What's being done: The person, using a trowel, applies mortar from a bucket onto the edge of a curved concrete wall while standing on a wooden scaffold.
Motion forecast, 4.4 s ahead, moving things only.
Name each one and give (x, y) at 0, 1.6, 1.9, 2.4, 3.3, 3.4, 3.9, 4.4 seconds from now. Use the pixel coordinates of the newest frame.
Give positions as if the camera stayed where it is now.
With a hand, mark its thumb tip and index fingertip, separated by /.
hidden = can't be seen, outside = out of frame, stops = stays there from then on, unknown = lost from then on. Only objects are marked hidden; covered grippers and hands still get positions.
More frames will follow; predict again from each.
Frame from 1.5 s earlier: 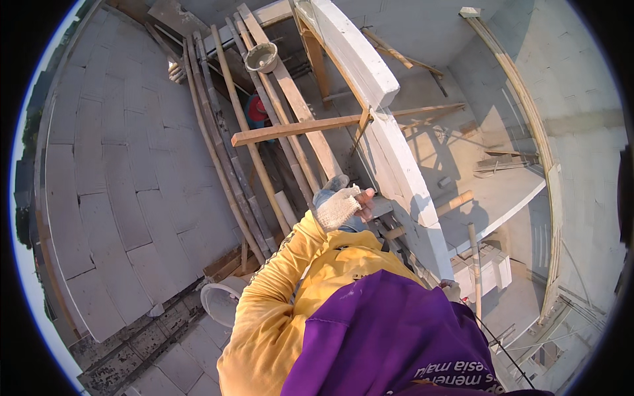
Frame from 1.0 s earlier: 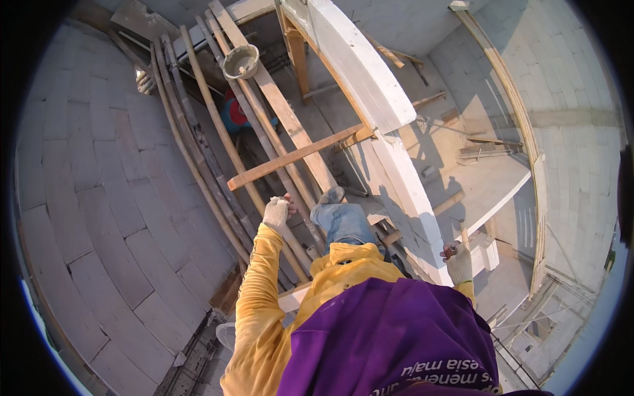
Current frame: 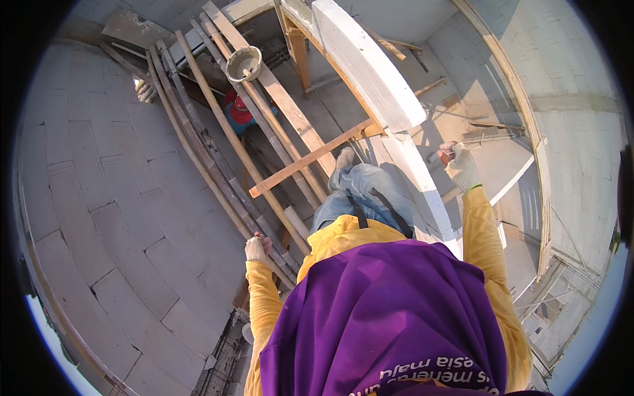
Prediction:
left hand: (251, 237)/(256, 234) (254, 201)/(250, 205) (252, 201)/(248, 205) (255, 199)/(251, 202) (255, 197)/(252, 202) (255, 196)/(252, 201) (259, 204)/(255, 205) (261, 210)/(258, 211)
right hand: (441, 154)/(443, 150) (400, 101)/(398, 85) (401, 103)/(399, 86) (404, 102)/(399, 83) (401, 102)/(399, 84) (400, 101)/(399, 84) (373, 62)/(390, 43) (342, 39)/(358, 17)

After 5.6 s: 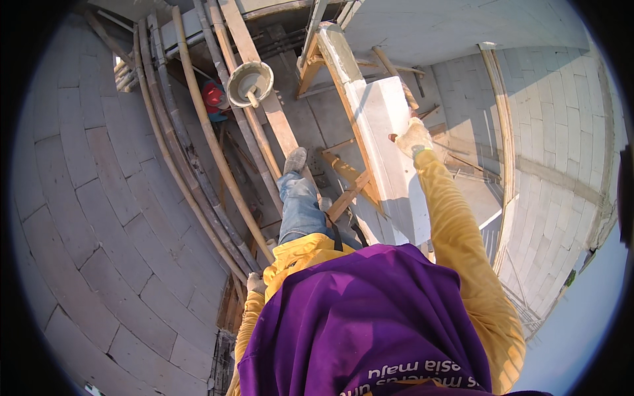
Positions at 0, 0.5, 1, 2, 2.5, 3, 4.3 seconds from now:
left hand: (269, 274)/(262, 272) (265, 271)/(257, 275) (242, 208)/(240, 205) (187, 185)/(195, 185) (162, 60)/(168, 60) (201, 23)/(209, 27) (302, 15)/(302, 23)
right hand: (395, 138)/(414, 111) (392, 138)/(411, 113) (398, 146)/(415, 122) (392, 145)/(410, 120) (390, 147)/(409, 127) (400, 107)/(424, 96) (306, 59)/(311, 61)

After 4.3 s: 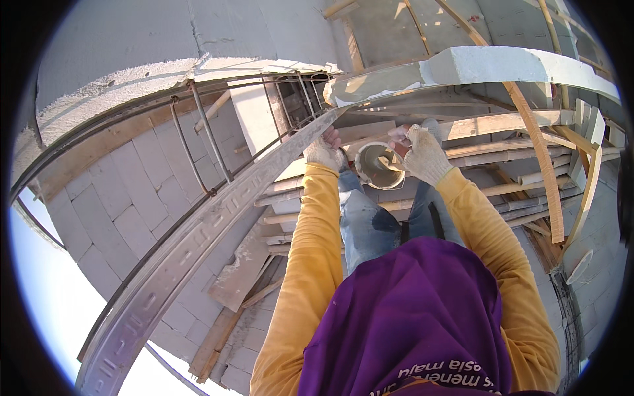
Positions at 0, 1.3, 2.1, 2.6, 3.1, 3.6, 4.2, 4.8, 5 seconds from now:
left hand: (312, 128)/(322, 125) (320, 132)/(326, 127) (297, 138)/(302, 136) (285, 97)/(291, 96) (318, 139)/(328, 134) (313, 135)/(315, 137) unknown
right hand: (397, 148)/(397, 140) (330, 112)/(332, 114) (347, 133)/(343, 130) (312, 99)/(316, 97) (368, 118)/(371, 125) (361, 165)/(364, 154) (361, 155)/(365, 144) (311, 104)/(320, 101) (312, 104)/(321, 102)

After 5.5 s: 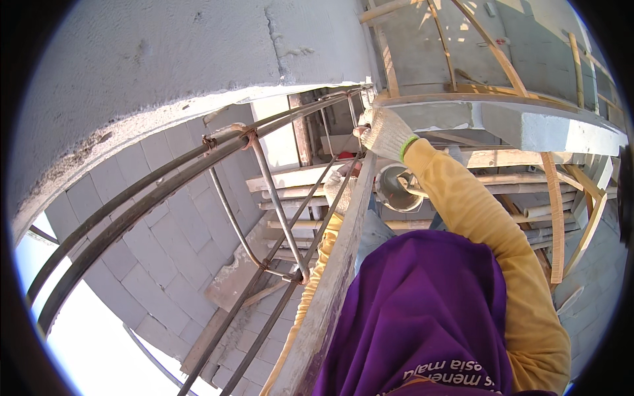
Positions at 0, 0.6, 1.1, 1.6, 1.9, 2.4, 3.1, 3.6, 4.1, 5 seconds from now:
right hand: (357, 131)/(367, 131) (357, 130)/(368, 130) (364, 133)/(370, 123) (484, 227)/(486, 220) (511, 243)/(513, 241) (501, 248)/(505, 245) (512, 250)/(511, 244) (511, 255)/(511, 250) (512, 262)/(509, 257) (515, 271)/(514, 267)

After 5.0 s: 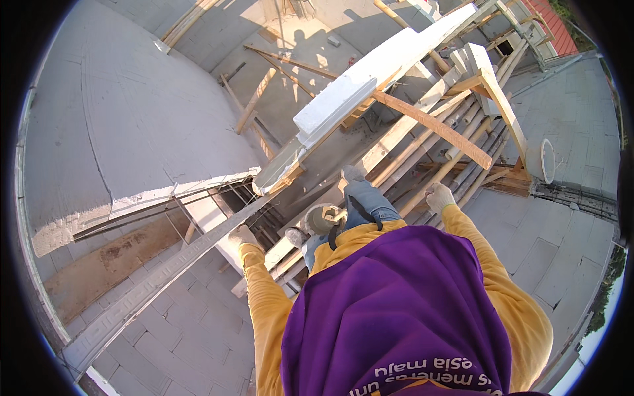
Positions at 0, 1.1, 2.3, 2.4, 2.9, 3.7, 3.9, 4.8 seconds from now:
thin mason's string line: hidden (318, 139) (318, 143) (321, 139) (339, 128) hidden hidden hidden
left hand: (241, 226)/(242, 227) (254, 241)/(249, 242) (260, 229)/(260, 232) (260, 230)/(260, 232) (251, 232)/(254, 237) (237, 225)/(240, 232) (238, 226)/(241, 234) (246, 230)/(247, 235)
right hand: (432, 195)/(430, 194) (274, 190)/(272, 180) (262, 206)/(264, 200) (262, 206)/(263, 199) (339, 168)/(337, 160) (393, 181)/(393, 174) (392, 130)/(392, 123) (355, 82)/(352, 75)

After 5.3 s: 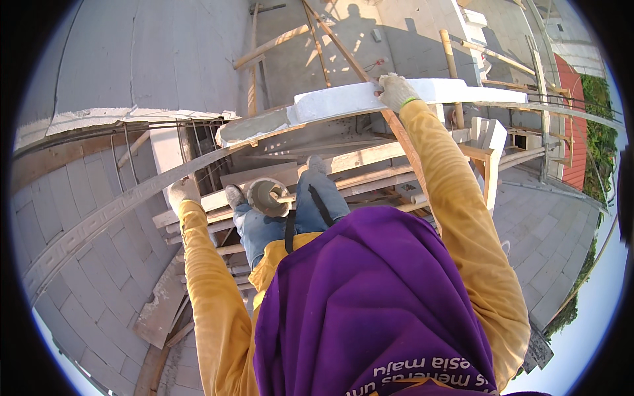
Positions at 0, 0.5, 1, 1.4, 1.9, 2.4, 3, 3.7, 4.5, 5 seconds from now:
left hand: (188, 178)/(185, 181) (185, 180)/(183, 182) (180, 180)/(179, 182) (180, 178)/(180, 181) (179, 176)/(178, 181) (180, 177)/(176, 179) (186, 175)/(180, 180) (193, 184)/(191, 184) (191, 177)/(194, 182) (199, 181)/(199, 184)
right hand: (379, 94)/(381, 84) (376, 94)/(376, 84) (378, 94)/(374, 87) (376, 95)/(373, 86) (375, 98)/(371, 88) (377, 95)/(373, 86) (380, 95)/(380, 84) (388, 92)/(392, 87) (214, 161)/(218, 154) (211, 163)/(214, 158)

